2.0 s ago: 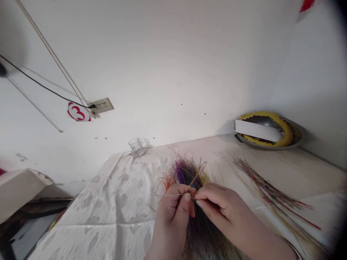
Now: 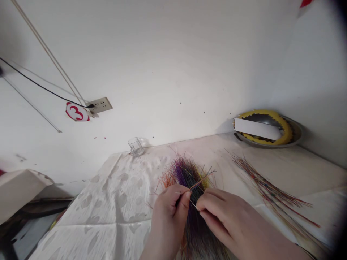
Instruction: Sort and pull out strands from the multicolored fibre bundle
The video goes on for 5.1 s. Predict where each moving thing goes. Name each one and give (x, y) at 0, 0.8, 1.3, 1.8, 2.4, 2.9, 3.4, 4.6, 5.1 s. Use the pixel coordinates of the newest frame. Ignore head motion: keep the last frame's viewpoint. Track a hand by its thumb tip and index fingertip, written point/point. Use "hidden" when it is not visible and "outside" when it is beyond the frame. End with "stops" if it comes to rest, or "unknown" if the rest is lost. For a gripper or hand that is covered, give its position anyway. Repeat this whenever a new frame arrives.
small bunch of coloured fibre strands: (195, 186) (200, 193) (212, 200) (215, 196) (211, 200) (201, 188) (192, 182) (204, 196) (210, 208)
white twist tie: (191, 200) (194, 200) (198, 203) (199, 194) (197, 195) (194, 194) (190, 198) (197, 199) (191, 197)
left hand: (188, 193)/(194, 200) (196, 198)/(200, 210) (208, 202)/(201, 217) (205, 202)/(207, 225) (207, 205)/(210, 220) (198, 197)/(202, 209) (184, 190)/(188, 200) (199, 199)/(205, 208) (201, 208)/(211, 220)
right hand: (206, 210)/(201, 220) (266, 170)/(258, 160) (204, 214)/(203, 212) (201, 199)/(208, 205) (212, 200)/(199, 191) (204, 192)/(200, 203) (199, 207)/(200, 221) (219, 198)/(210, 184) (209, 202)/(196, 209)

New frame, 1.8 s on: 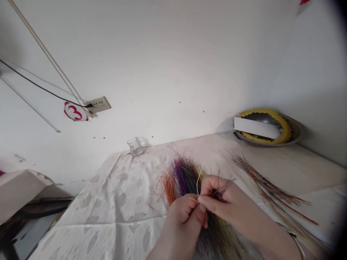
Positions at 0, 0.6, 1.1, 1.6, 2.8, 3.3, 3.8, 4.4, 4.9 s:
small bunch of coloured fibre strands: (214, 195) (210, 200) (200, 187) (191, 181) (203, 196) (208, 207) (205, 195) (189, 181) (202, 204)
white twist tie: (198, 194) (196, 194) (193, 193) (189, 197) (196, 199) (189, 196) (193, 197) (187, 199) (199, 201)
left hand: (204, 201)/(205, 224) (205, 204)/(209, 219) (196, 196)/(201, 208) (183, 190)/(187, 199) (198, 198)/(204, 207) (199, 208)/(209, 219) (199, 198)/(199, 213) (182, 190)/(185, 199) (201, 207)/(201, 222)
right hand: (200, 198)/(207, 204) (211, 199)/(197, 190) (202, 192)/(199, 202) (197, 206)/(199, 220) (217, 197)/(209, 183) (208, 201)/(194, 208) (202, 197)/(194, 203) (200, 209)/(200, 225) (208, 194)/(199, 201)

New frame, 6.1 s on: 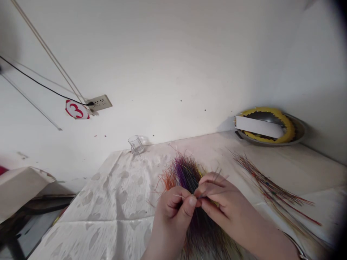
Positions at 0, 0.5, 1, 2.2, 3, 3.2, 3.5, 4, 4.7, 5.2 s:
small bunch of coloured fibre strands: (202, 194) (199, 197) (209, 202) (208, 203) (200, 182) (201, 184) (206, 192) (208, 200) (208, 200) (210, 194)
white twist tie: (193, 194) (199, 198) (201, 196) (196, 197) (193, 192) (194, 194) (202, 205) (205, 216) (205, 219) (206, 200)
left hand: (196, 196)/(195, 212) (196, 196)/(198, 208) (204, 206)/(204, 218) (199, 206)/(201, 217) (193, 195)/(197, 189) (193, 198)/(198, 194) (199, 197)/(204, 205) (204, 199)/(205, 211) (206, 204)/(206, 216) (200, 198)/(203, 198)
right hand: (203, 198)/(197, 207) (207, 196)/(200, 206) (212, 188)/(205, 186) (204, 196)/(193, 193) (202, 195)/(205, 206) (201, 196)/(205, 209) (202, 190)/(197, 192) (209, 181)/(205, 203) (214, 178)/(210, 202) (220, 170)/(214, 188)

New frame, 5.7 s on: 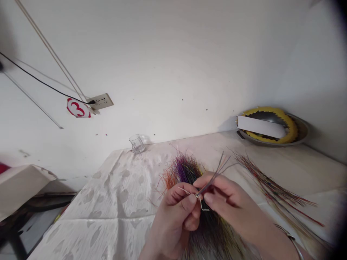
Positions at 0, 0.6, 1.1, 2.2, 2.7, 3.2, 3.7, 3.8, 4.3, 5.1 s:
small bunch of coloured fibre strands: (204, 188) (210, 200) (213, 191) (211, 197) (212, 199) (205, 188) (205, 185) (206, 186) (211, 188) (213, 186)
white twist tie: (198, 197) (202, 207) (201, 191) (199, 199) (202, 202) (198, 193) (199, 191) (200, 191) (202, 195) (206, 197)
left hand: (195, 196)/(197, 198) (199, 203)/(198, 208) (201, 197)/(201, 208) (200, 207)/(203, 214) (202, 203)/(202, 212) (195, 195)/(197, 202) (195, 196)/(199, 196) (196, 197)/(201, 199) (202, 196)/(198, 199) (196, 196)/(208, 199)
right hand: (204, 194)/(196, 187) (200, 210)/(194, 201) (199, 194)/(204, 200) (208, 199)/(208, 203) (209, 201)/(194, 201) (204, 195)/(202, 204) (199, 192)/(200, 199) (199, 191)/(202, 201) (204, 185)/(211, 206) (203, 183)/(208, 207)

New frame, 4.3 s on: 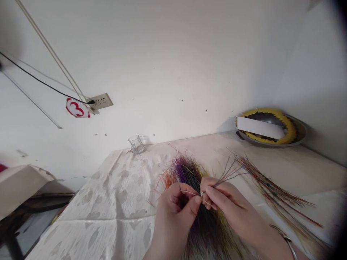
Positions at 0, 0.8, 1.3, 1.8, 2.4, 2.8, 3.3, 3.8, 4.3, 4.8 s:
small bunch of coloured fibre strands: (211, 188) (212, 186) (210, 185) (209, 202) (212, 191) (214, 193) (217, 203) (206, 187) (207, 192) (204, 185)
white twist tie: (202, 195) (205, 197) (209, 201) (202, 206) (204, 199) (202, 196) (202, 203) (196, 194) (200, 196) (197, 191)
left hand: (201, 196)/(197, 199) (196, 197)/(207, 199) (197, 198)/(213, 201) (196, 203)/(202, 201) (202, 199)/(211, 197) (205, 202)/(208, 207) (204, 200)/(207, 220) (192, 192)/(201, 201) (195, 198)/(201, 201) (192, 190)/(195, 205)
right hand: (203, 185)/(211, 206) (202, 184)/(207, 208) (203, 183)/(208, 207) (206, 202)/(209, 221) (206, 192)/(205, 196) (205, 193)/(200, 197) (210, 203)/(203, 211) (210, 202)/(203, 191) (202, 202)/(200, 205) (207, 195)/(201, 202)

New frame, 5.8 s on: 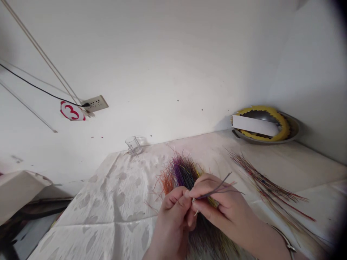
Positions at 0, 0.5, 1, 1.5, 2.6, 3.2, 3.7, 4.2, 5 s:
small bunch of coloured fibre strands: (201, 196) (198, 193) (202, 189) (199, 197) (186, 184) (174, 190) (178, 188) (258, 173) (267, 189)
white twist tie: (194, 201) (193, 200) (195, 192) (199, 197) (190, 188) (178, 194) (182, 194) hidden hidden
left hand: (190, 193)/(191, 212) (184, 190)/(194, 220) (186, 193)/(190, 183) (192, 199)/(199, 201) (184, 194)/(188, 200) (172, 189)/(174, 196) (179, 188)/(177, 189) (170, 184)/(171, 189) (183, 194)/(182, 201)
right hand: (197, 200)/(190, 206) (197, 203)/(190, 202) (199, 195)/(199, 200) (200, 197)/(206, 205) (191, 197)/(199, 208) (187, 209)/(192, 220) (188, 220)/(195, 230) (252, 164)/(250, 165) (211, 186)/(210, 182)

